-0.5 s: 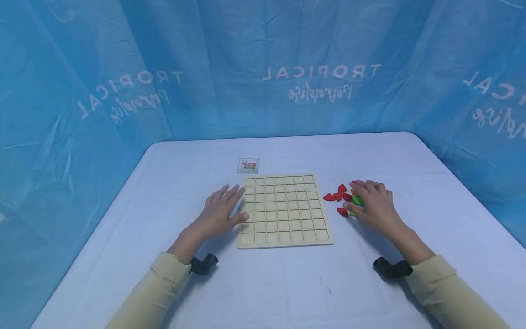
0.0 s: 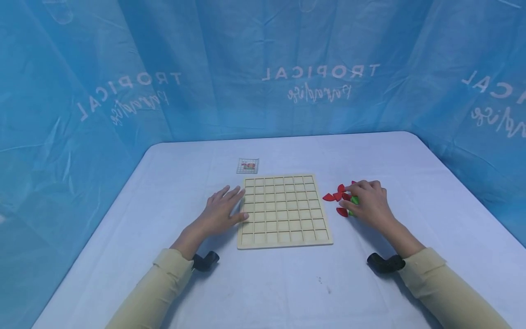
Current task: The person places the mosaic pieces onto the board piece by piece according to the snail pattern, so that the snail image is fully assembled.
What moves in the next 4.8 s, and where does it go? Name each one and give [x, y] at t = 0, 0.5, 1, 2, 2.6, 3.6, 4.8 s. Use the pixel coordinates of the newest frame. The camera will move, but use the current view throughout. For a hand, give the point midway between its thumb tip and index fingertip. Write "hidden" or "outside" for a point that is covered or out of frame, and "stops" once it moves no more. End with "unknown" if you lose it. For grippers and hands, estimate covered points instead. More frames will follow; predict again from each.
red quarter-circle tile: [337, 196] [337, 196] [337, 196] [336, 193] [336, 192] [335, 192] [316, 189]
right hand: [338, 198] [335, 197] [335, 196] [335, 192] [330, 191] [331, 191] [311, 190]

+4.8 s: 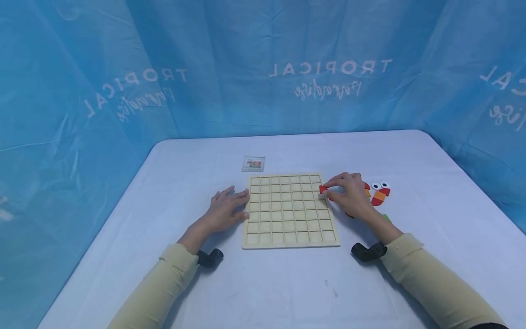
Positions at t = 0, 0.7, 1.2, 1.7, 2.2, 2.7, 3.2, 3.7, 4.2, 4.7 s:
red quarter-circle tile: [323, 189] [308, 194] stops
right hand: [318, 190] [302, 194] [301, 195] [303, 193] [321, 185] [353, 181] [351, 187] [351, 194] [340, 199] [329, 197]

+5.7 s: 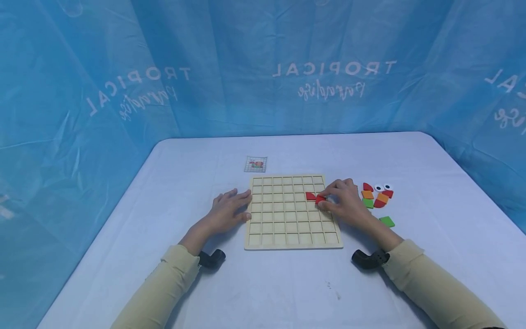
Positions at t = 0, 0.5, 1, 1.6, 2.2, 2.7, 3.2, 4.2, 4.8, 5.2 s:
red quarter-circle tile: [321, 199] [311, 204] stops
orange square tile: [383, 198] [383, 198] [383, 198] [383, 198] [383, 198] [383, 198] [382, 196] [334, 193] [304, 192] [301, 195]
right hand: [312, 200] [305, 202] [308, 201] [344, 194] [383, 202] [384, 202] [380, 198] [331, 194] [301, 192] [298, 194]

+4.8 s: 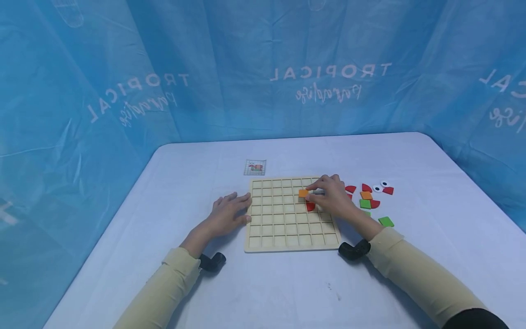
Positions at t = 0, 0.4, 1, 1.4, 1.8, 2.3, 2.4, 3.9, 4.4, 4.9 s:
orange square tile: [367, 196] [367, 196] [367, 196] [367, 196] [367, 196] [367, 196] [367, 196] [365, 195] [347, 193] [305, 200]
right hand: [300, 193] [297, 195] [296, 196] [299, 195] [336, 191] [369, 193] [370, 194] [361, 195] [341, 193] [301, 201]

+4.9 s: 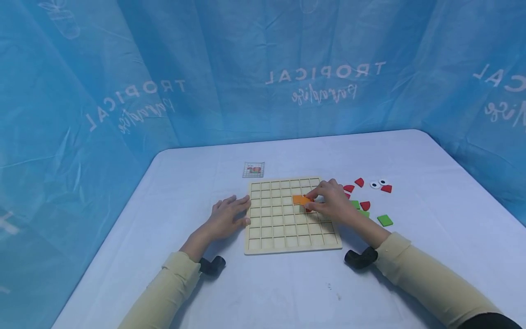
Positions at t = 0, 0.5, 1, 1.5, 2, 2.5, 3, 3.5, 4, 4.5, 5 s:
red quarter-circle tile: [348, 188] [348, 188] [348, 188] [348, 188] [348, 188] [348, 188] [347, 188] [320, 189] [290, 197] [286, 200] [287, 200]
right hand: [300, 202] [294, 206] [293, 207] [320, 191] [343, 187] [346, 188] [344, 188] [317, 189] [286, 196] stops

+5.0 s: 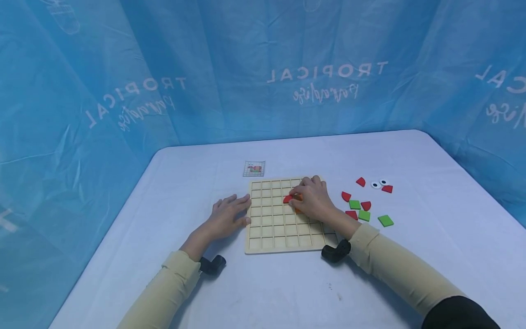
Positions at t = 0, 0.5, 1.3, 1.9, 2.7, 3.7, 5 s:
red quarter-circle tile: [346, 196] [346, 196] [345, 195] [346, 196] [316, 197] [289, 207] [289, 208]
right hand: [284, 198] [292, 193] [340, 195] [343, 197] [312, 198] [285, 208] [342, 203]

